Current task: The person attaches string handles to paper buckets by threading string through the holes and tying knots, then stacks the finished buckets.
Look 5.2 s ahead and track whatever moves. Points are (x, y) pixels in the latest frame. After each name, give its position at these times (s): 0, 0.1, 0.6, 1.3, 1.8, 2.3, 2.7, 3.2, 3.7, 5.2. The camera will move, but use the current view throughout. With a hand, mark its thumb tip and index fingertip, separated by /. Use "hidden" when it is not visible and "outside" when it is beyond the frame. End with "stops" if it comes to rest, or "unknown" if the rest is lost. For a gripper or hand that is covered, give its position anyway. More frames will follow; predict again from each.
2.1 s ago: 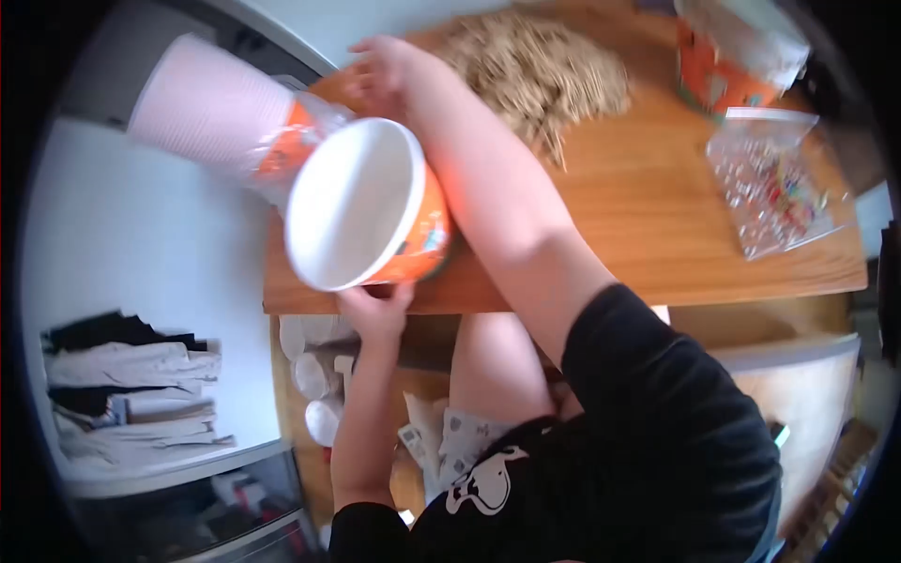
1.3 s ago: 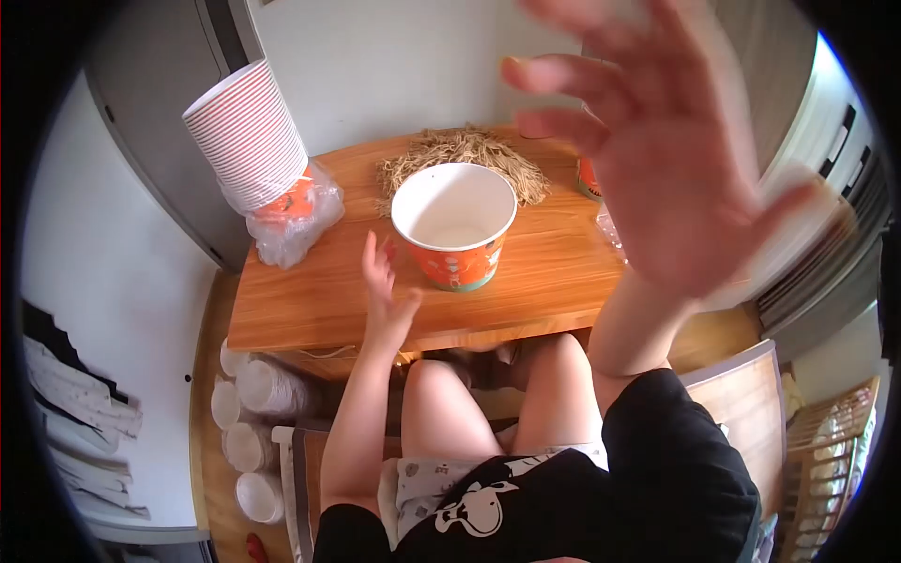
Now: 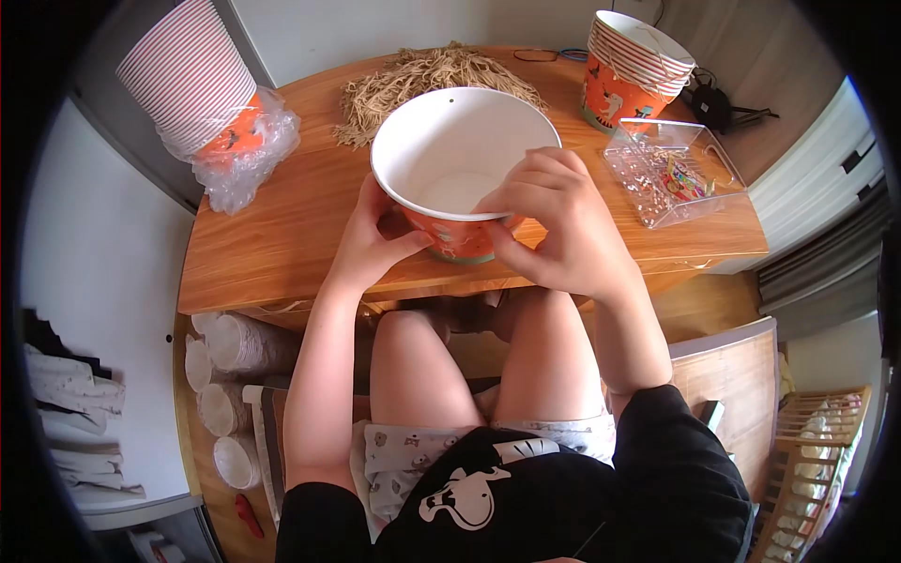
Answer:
orange paper bucket: (465, 173) (459, 174) (451, 171) (456, 157) (468, 162) (460, 172) (459, 176) (458, 180) (464, 181) (469, 181)
piece of tan twine: hidden hidden hidden hidden hidden hidden hidden hidden (524, 32) (465, 342)
left hand: (437, 234)/(399, 157) (437, 234)/(399, 158) (435, 234)/(398, 159) (434, 235)/(398, 160) (434, 239)/(400, 163) (435, 239)/(399, 161) (435, 244)/(399, 163) (433, 242)/(397, 163) (432, 244)/(400, 161) (451, 350)/(466, 386)
right hand: (503, 231)/(492, 212) (506, 231)/(488, 217) (506, 227)/(496, 213) (502, 231)/(495, 214) (514, 227)/(515, 215) (687, 112)/(689, 110) (592, 110)/(595, 102) (464, 115)/(462, 103) (565, 25)/(561, 28) (466, 422)/(476, 417)

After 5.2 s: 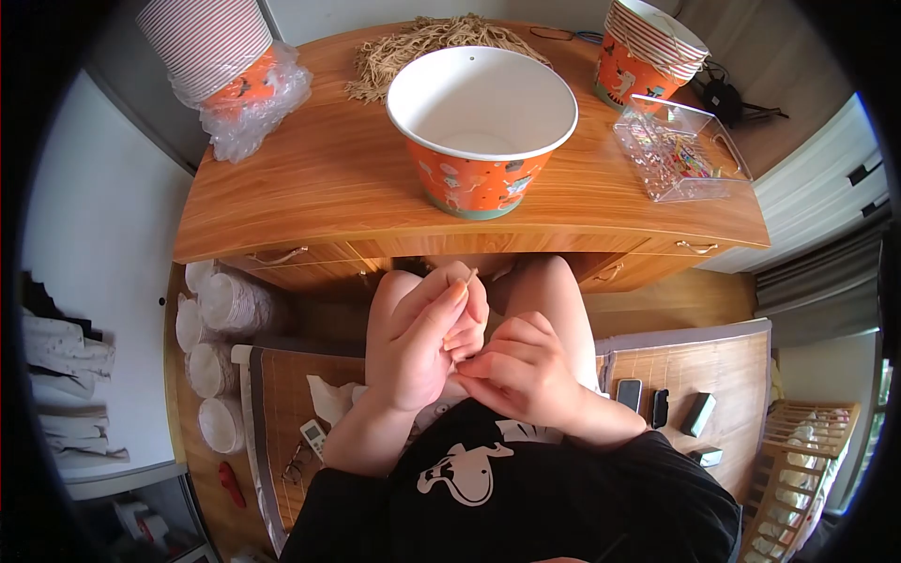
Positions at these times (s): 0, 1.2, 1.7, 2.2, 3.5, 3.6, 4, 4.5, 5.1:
piece of tan twine: (469, 280) (507, 256) (492, 188) (489, 185) (492, 192) (491, 193) (505, 213) (492, 192) (491, 193)
left hand: (455, 281)/(468, 322) (491, 272)/(483, 271) (495, 202)/(475, 204) (492, 200)/(477, 197) (490, 201)/(498, 205) (492, 209)/(494, 205) (496, 215)/(492, 212) (485, 216)/(481, 204) (471, 205)/(478, 198)
right hand: (462, 373)/(473, 366) (504, 264)/(530, 232) (522, 177)/(508, 152) (536, 159)/(523, 138) (472, 262)/(508, 219) (484, 268)/(512, 231) (491, 286)/(508, 268) (528, 217)/(531, 190) (491, 224)/(508, 209)

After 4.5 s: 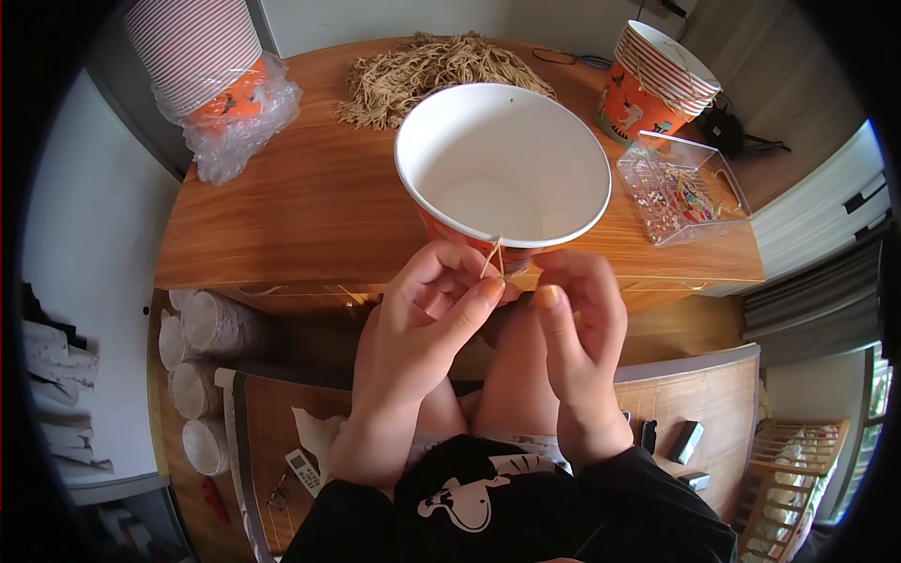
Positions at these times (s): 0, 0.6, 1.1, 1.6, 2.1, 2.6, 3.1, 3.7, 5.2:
orange paper bucket: (501, 175) (491, 174) (470, 162) (474, 170) (474, 172) (470, 172) (475, 174) (479, 181) (555, 330)
piece of tan twine: (497, 260) (496, 262) (451, 254) (470, 265) (470, 267) (478, 269) (479, 272) hidden (621, 416)
left hand: (488, 289)/(485, 273) (474, 278)/(482, 268) (470, 277)/(465, 259) (470, 281)/(463, 267) (471, 276)/(453, 260) (472, 280)/(466, 268) (466, 286)/(471, 273) (476, 282)/(486, 251) (461, 403)/(442, 381)
right hand: (536, 290)/(541, 258) (494, 295)/(515, 281) (458, 265)/(461, 231) (486, 275)/(471, 245) (490, 270)/(496, 241) (503, 267)/(513, 236) (479, 280)/(480, 259) (468, 318)/(475, 295) (725, 399)/(715, 423)

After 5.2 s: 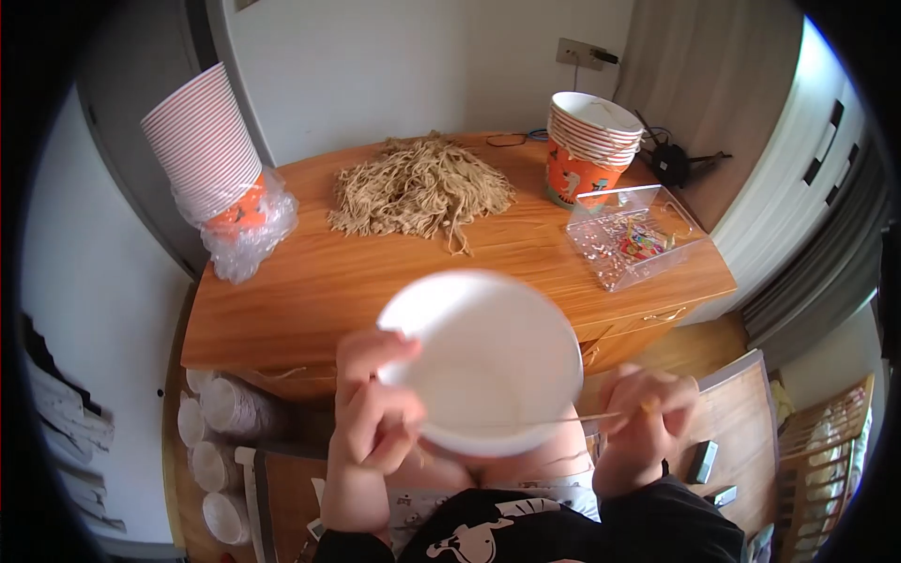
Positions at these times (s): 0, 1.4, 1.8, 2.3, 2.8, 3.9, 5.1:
orange paper bucket: (479, 363) (502, 295) (504, 297) (489, 312) (473, 307) (464, 292) (485, 293)
piece of tan twine: (549, 421) (548, 314) (534, 382) (549, 306) (535, 299) (519, 240) (546, 285)
left hand: (425, 419)/(414, 408) (440, 370)/(461, 364) (393, 378)/(403, 402) (448, 417)/(477, 423) (456, 414)/(460, 406) (446, 344)/(440, 354) (449, 358)/(460, 361)
right hand: (645, 395)/(633, 413) (550, 364)/(535, 347) (573, 349)/(571, 332) (479, 429)/(458, 414) (475, 422)/(445, 402) (465, 327)/(443, 303) (479, 388)/(488, 375)

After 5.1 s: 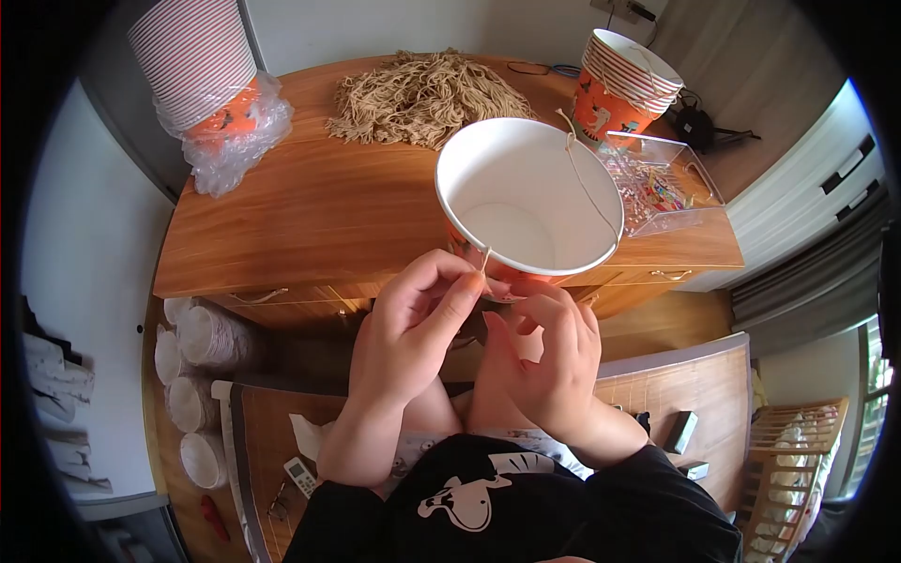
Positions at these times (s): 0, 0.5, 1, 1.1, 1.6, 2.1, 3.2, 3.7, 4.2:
orange paper bucket: (527, 205) (525, 206) (524, 206) (524, 206) (523, 204) (521, 203) (522, 199) (514, 194) (506, 189)
piece of tan twine: (597, 208) (594, 219) (581, 236) (579, 235) (573, 232) (568, 227) (545, 219) (534, 202) (521, 195)
left hand: (475, 280)/(485, 285) (474, 283)/(472, 275) (479, 284)/(472, 271) (479, 283)/(476, 274) (474, 274)/(479, 266) (470, 283)/(472, 271) (476, 294)/(493, 278) (485, 286)/(478, 274) (473, 282)/(461, 269)
right hand: (499, 322)/(515, 306) (512, 310)/(521, 302) (490, 323)/(501, 310) (492, 323)/(498, 311) (506, 317)/(525, 297) (505, 308)/(497, 298) (501, 321)/(502, 312) (504, 290)/(502, 273) (486, 278)/(477, 243)

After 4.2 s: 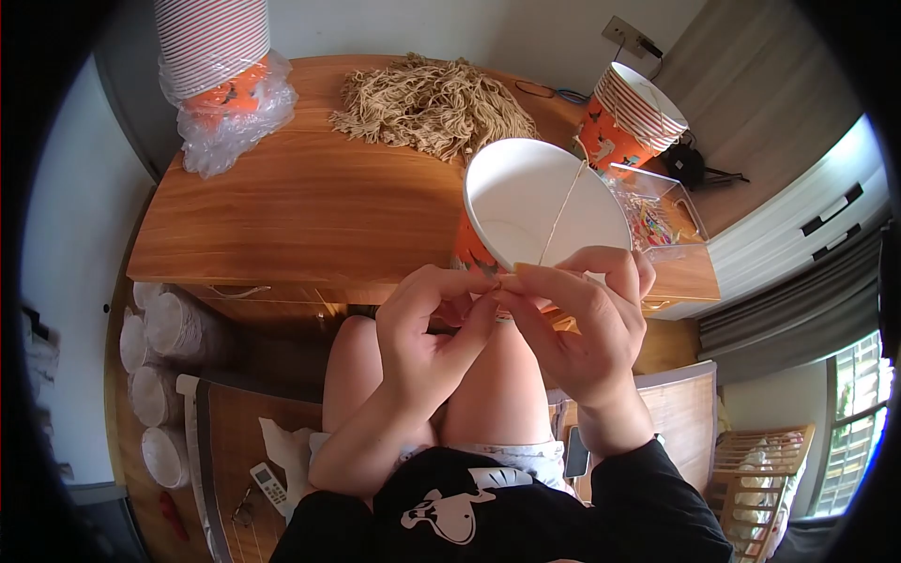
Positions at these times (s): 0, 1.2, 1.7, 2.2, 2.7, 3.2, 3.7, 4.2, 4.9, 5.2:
orange paper bucket: (542, 214) (550, 219) (553, 218) (555, 220) (557, 220) (566, 228) (568, 234) (577, 225) (608, 232) (621, 237)
piece of tan twine: (556, 222) (556, 225) (560, 224) (562, 224) (564, 229) (574, 239) (565, 238) (585, 224) (624, 223) (629, 228)
left hand: (492, 302)/(484, 288) (493, 300)/(491, 283) (497, 301)/(502, 292) (496, 302)/(496, 292) (500, 300)/(504, 287) (520, 299)/(538, 275) (537, 292)/(550, 271) (521, 287)/(543, 265) (530, 303)/(557, 294) (544, 313)/(559, 305)
right hand: (513, 300)/(519, 266) (523, 312)/(535, 287) (527, 309)/(542, 281) (524, 312)/(533, 285) (528, 307)/(543, 290) (543, 323)/(563, 305) (575, 338)/(636, 302) (559, 309)/(602, 266) (596, 331)/(631, 292) (606, 342)/(645, 314)

